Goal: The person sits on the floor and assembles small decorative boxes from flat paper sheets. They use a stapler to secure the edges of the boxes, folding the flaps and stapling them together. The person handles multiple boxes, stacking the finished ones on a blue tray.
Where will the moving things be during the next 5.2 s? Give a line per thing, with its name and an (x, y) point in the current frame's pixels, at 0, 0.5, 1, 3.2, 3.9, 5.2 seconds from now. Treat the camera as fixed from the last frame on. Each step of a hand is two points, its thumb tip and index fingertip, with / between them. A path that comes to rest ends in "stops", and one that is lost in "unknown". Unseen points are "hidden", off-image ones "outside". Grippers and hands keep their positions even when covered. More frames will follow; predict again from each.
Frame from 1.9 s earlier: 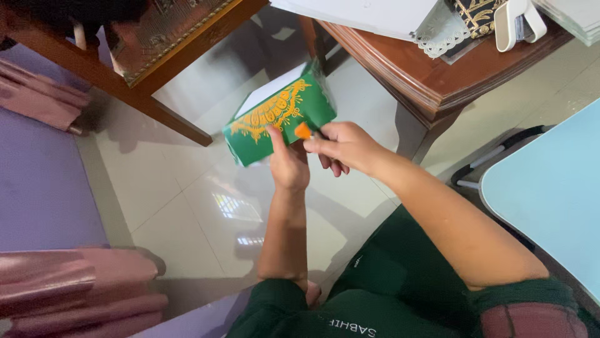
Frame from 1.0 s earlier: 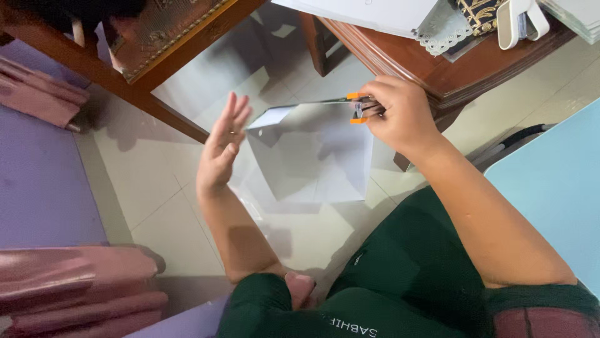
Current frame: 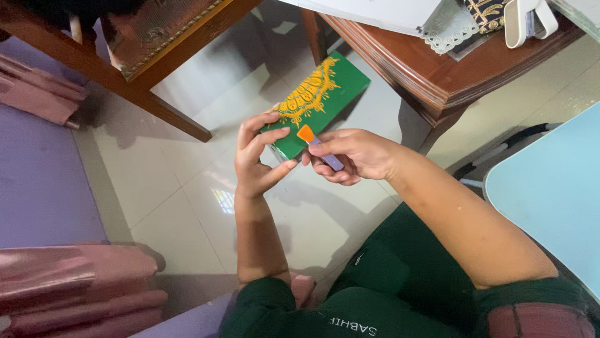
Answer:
deep green box with gold ornament: (314, 105) (332, 87) (321, 96) hidden hidden hidden
small orange-tipped stapler: (319, 146) (317, 133) (300, 151) outside (596, 179) (588, 104)
left hand: (300, 158)/(286, 131) (270, 160)/(285, 159) (284, 150)/(306, 132) (317, 262)/(353, 235) (387, 216)/(411, 181) outside
right hand: (313, 147)/(310, 164) (311, 136)/(311, 152) (300, 159)/(304, 164) outside (577, 187)/outside outside

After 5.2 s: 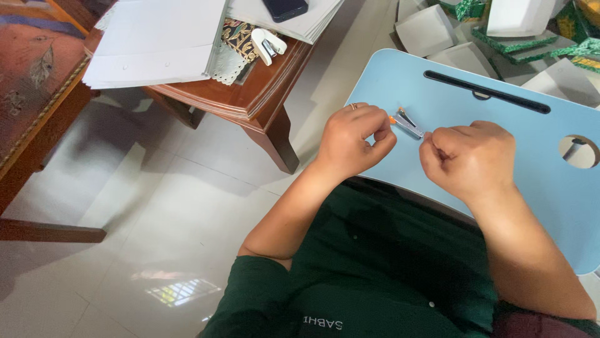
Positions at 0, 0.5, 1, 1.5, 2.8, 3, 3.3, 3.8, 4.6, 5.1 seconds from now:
left hand: (388, 130)/(375, 135) (408, 143)/(393, 149) (445, 158)/(432, 156) (500, 161)/(490, 156) outside outside outside outside (594, 188)/outside outside
right hand: (428, 135)/(447, 158) (437, 150)/(453, 172) (459, 161)/(470, 181) (511, 169)/(515, 188) outside outside outside outside outside outside

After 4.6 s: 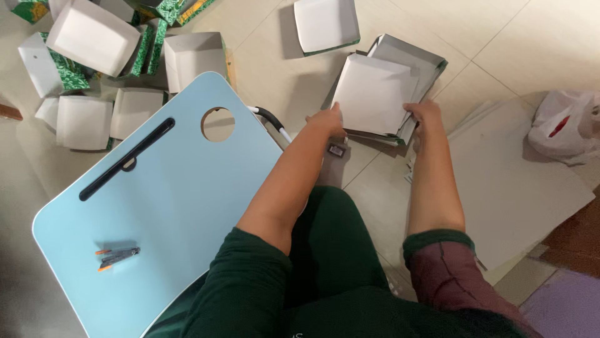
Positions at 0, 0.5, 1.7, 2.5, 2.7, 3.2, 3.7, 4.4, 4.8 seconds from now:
small orange-tipped stapler: (117, 256) (117, 256) (117, 256) (117, 256) (117, 256) (117, 256) (175, 243) (236, 152) (277, 120)
stack of unstapled cardboard box blanks: (386, 94) (357, 108) (202, 183) (224, 292) (242, 263) (228, 272) (236, 252) stops
shallow green patterned box lid, white inside: (326, 24) hidden (365, 30) (230, 214) (235, 237) (237, 223) (252, 212) (223, 208) (239, 192)
shallow green patterned box lid, white inside: (373, 96) (351, 97) (185, 198) (206, 291) (210, 279) (202, 290) (239, 272) stops
left hand: (345, 136)/(334, 102) (143, 129)/(150, 94) (252, 246)/(228, 196) (214, 293)/(182, 287) (213, 282)/(197, 284) (196, 291)/(185, 286) (201, 287)/(199, 286) (153, 246)/(140, 235) (243, 169)/(245, 162)
right hand: (403, 100)/(410, 100) (417, 99)/(427, 81) (362, 60)/(362, 52) (290, 245)/(256, 251) (288, 266)/(257, 260) (279, 210)/(273, 190) (178, 258)/(158, 248) (235, 182)/(221, 155) (269, 144)/(275, 124)

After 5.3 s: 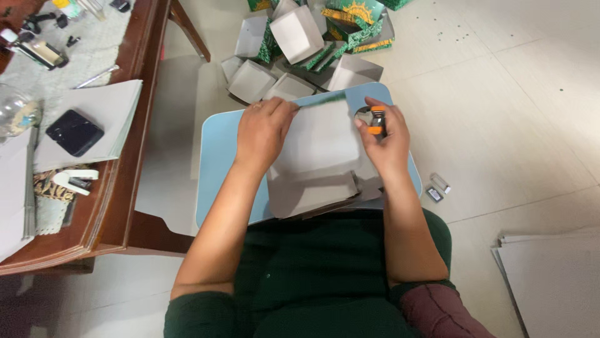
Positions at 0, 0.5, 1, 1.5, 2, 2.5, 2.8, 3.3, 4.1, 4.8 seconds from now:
small orange-tipped stapler: (377, 120) (352, 140) (390, 134) (376, 137) (314, 186) (319, 192) (316, 196) (305, 204) (320, 235) (396, 167)
shallow green patterned box lid, white inside: (314, 143) (305, 161) (314, 160) (308, 157) (321, 148) (330, 162) (335, 159) (334, 147) (294, 145) (331, 177)
left hand: (293, 114)/(293, 110) (283, 142)/(285, 135) (264, 149)/(259, 122) (263, 155)/(268, 140) (284, 176)/(287, 165) (297, 196)/(300, 168) (296, 197)/(298, 173) (293, 207)/(300, 195) (278, 180)/(286, 179) (272, 181)/(259, 158)
right hand: (358, 123)/(367, 104) (338, 140)/(336, 122) (368, 140)/(368, 130) (360, 139)/(361, 122) (311, 185)/(299, 188) (314, 190)/(309, 195) (309, 195)/(303, 198) (302, 213)/(297, 204) (315, 244)/(314, 222) (364, 179)/(374, 167)

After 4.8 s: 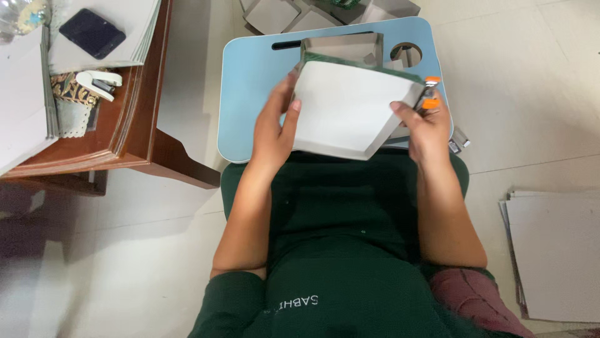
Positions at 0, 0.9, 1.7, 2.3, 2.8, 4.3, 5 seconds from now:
small orange-tipped stapler: (430, 94) (374, 81) (369, 54) (375, 40) (376, 108) (384, 120) (346, 128)
shallow green patterned box lid, white inside: (354, 108) (342, 147) hidden hidden hidden hidden hidden
shallow green patterned box lid, white inside: (332, 131) (332, 131) (341, 79) (353, 26) (338, 74) (332, 85) (333, 79)
left hand: (299, 103)/(284, 77) (203, 116)/(222, 91) (325, 69)/(322, 41) (327, 35)/(334, 29) (330, 92)/(346, 90) (337, 111)/(336, 106) (325, 115)/(320, 104)
right hand: (394, 107)/(406, 94) (374, 103)/(374, 92) (368, 60)/(373, 55) (379, 48)/(381, 20) (380, 80)/(388, 68) (365, 123)/(374, 100) (341, 139)/(346, 138)

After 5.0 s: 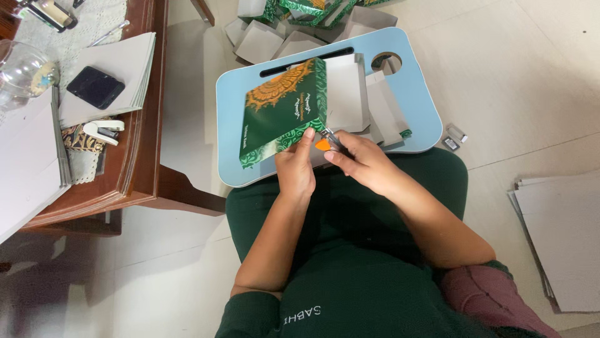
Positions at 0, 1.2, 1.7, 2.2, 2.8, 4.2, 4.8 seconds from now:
small orange-tipped stapler: (330, 143) (331, 143) (346, 138) (413, 91) (399, 99) (332, 151) (313, 160)
shallow green patterned box lid, white inside: (284, 111) (297, 117) (279, 124) (336, 133) (327, 121) (333, 115) (340, 108)
left hand: (310, 132)/(305, 122) (324, 140)/(320, 131) (301, 124)/(315, 134) (257, 142)/(252, 126) (287, 136)/(284, 127) (316, 158)/(299, 140) (306, 157)/(313, 153)
right hand: (325, 154)/(331, 152) (332, 149)/(333, 161) (348, 150)/(339, 113) (385, 111)/(388, 101) (378, 117)/(390, 103) (325, 152)/(326, 162) (315, 167)/(312, 172)

